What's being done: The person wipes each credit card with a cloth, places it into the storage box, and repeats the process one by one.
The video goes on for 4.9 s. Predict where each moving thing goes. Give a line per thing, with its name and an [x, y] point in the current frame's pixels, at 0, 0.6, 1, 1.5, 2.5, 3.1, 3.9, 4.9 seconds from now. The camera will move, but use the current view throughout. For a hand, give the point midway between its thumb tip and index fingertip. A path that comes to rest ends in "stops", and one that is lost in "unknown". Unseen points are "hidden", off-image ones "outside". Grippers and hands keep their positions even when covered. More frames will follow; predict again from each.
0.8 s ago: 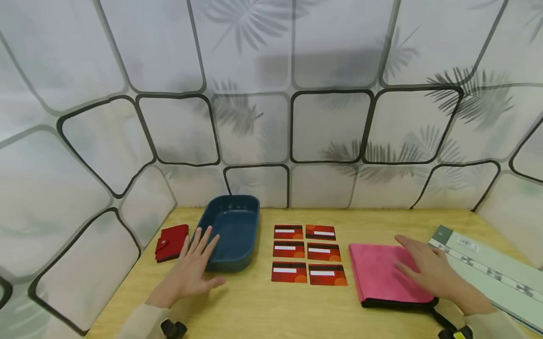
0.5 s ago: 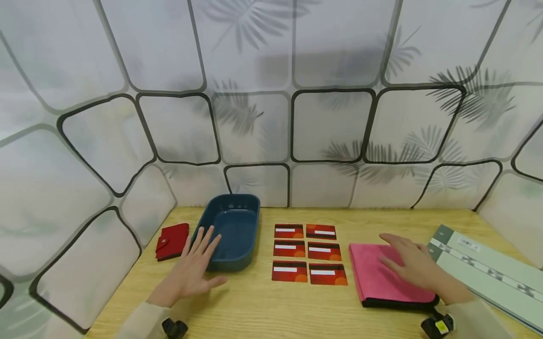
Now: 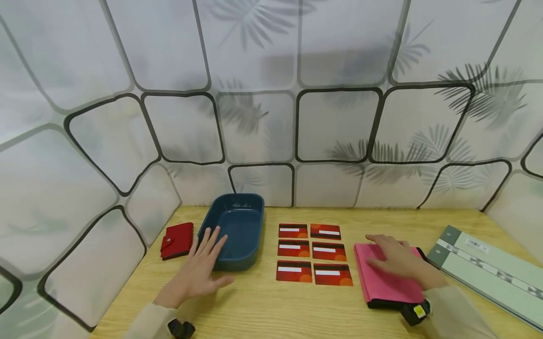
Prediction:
pink cloth with black trim: [393, 275] [392, 275] [392, 277] [390, 279] [390, 285] [391, 285] [396, 287] [396, 281]
left hand: [231, 254] [229, 255] [231, 253] [235, 256] [264, 243] [294, 226] [289, 227] [288, 228]
right hand: [364, 249] [363, 257] [365, 257] [363, 257] [367, 260] [370, 259] [381, 257] [383, 250]

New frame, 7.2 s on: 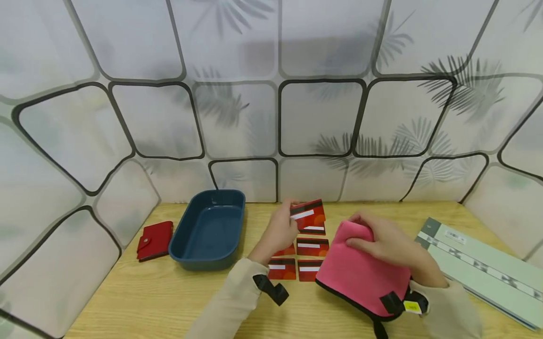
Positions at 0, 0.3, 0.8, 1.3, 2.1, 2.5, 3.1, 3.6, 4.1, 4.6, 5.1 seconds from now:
pink cloth with black trim: [363, 270] [345, 264] [335, 263] [335, 259] [337, 259] [347, 258] [366, 250] [363, 253] [350, 272] [341, 277] [339, 273]
red credit card: [307, 214] [314, 215] [311, 217] [308, 220] [303, 225] [310, 229] [312, 219] [307, 213] [312, 204] [312, 215] [315, 217]
left hand: [296, 209] [303, 211] [315, 217] [307, 223] [302, 222] [301, 220] [294, 212] [291, 208] [296, 205] [298, 209] [301, 214]
right hand: [346, 234] [331, 230] [314, 232] [319, 229] [322, 229] [331, 227] [349, 215] [345, 219] [326, 246] [315, 250] [314, 245]

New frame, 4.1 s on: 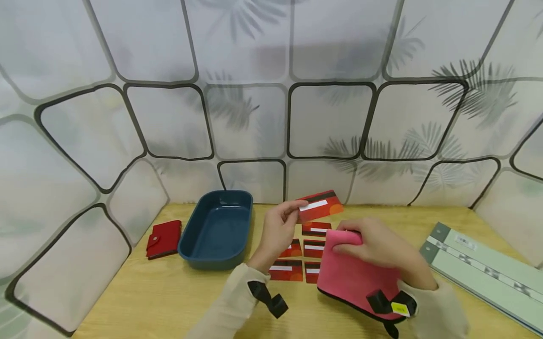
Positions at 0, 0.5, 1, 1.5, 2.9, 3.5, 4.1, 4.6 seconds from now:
pink cloth with black trim: [359, 274] [350, 279] [348, 275] [346, 262] [364, 258] [379, 256] [370, 267] [367, 267]
red credit card: [320, 205] [320, 217] [323, 219] [317, 217] [320, 229] [312, 217] [253, 196] [223, 209]
left hand: [304, 206] [307, 210] [309, 215] [318, 220] [310, 221] [294, 210] [239, 191] [212, 202]
right hand: [335, 247] [323, 252] [322, 247] [324, 230] [342, 229] [362, 223] [347, 238] [345, 241]

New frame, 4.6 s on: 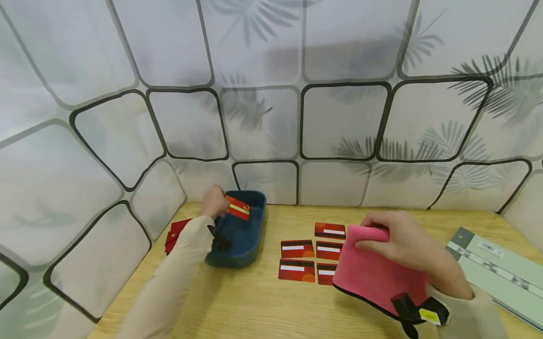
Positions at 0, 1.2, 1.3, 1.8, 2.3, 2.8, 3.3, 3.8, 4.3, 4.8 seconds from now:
pink cloth with black trim: [379, 270] [374, 267] [373, 267] [378, 267] [379, 264] [378, 263] [378, 266] [378, 265] [375, 263] [370, 265]
red credit card: [237, 208] [246, 216] stops
red credit card: [330, 231] [330, 231] [330, 231] [330, 231] [330, 231] [330, 231] [329, 228] [324, 222] [317, 206] [341, 213]
left hand: [226, 201] [233, 208] [235, 203] [266, 194] [307, 210] [316, 225] [318, 228] [317, 227] [311, 213] [327, 212]

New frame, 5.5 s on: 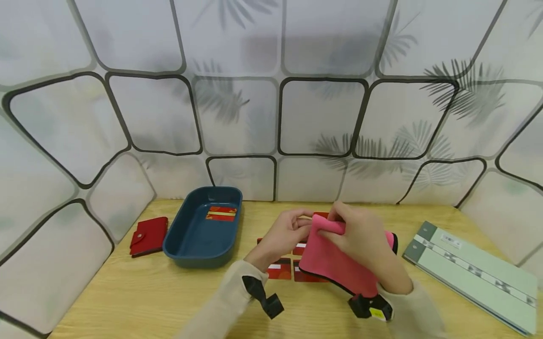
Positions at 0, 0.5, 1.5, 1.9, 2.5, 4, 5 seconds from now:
pink cloth with black trim: [342, 257] [334, 260] [362, 252] [365, 250] [367, 247] [338, 272] [340, 270]
red credit card: [321, 216] [312, 220] [307, 229] [304, 229] [300, 212] [309, 226] [306, 234]
left hand: [319, 223] [309, 228] [289, 229] [287, 221] [291, 215] [301, 232] [308, 242]
right hand: [326, 228] [318, 234] [344, 223] [350, 217] [354, 215] [316, 242] [320, 241]

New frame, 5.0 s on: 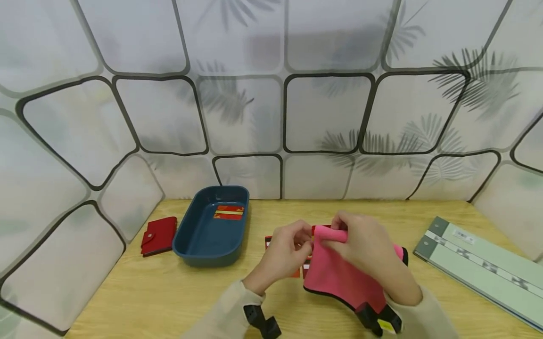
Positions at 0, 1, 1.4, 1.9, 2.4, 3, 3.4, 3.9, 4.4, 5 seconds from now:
pink cloth with black trim: [349, 268] [382, 250] [375, 251] [371, 253] [363, 251] stops
red credit card: [313, 232] [319, 224] [318, 225] [294, 204] [233, 188] [226, 209] stops
left hand: [315, 240] [299, 229] [298, 226] [273, 207] [218, 193] [209, 208] [214, 209] [221, 197] [272, 226] [275, 244]
right hand: [328, 239] [366, 218] [359, 220] [355, 221] [347, 219] [343, 221] [348, 217] stops

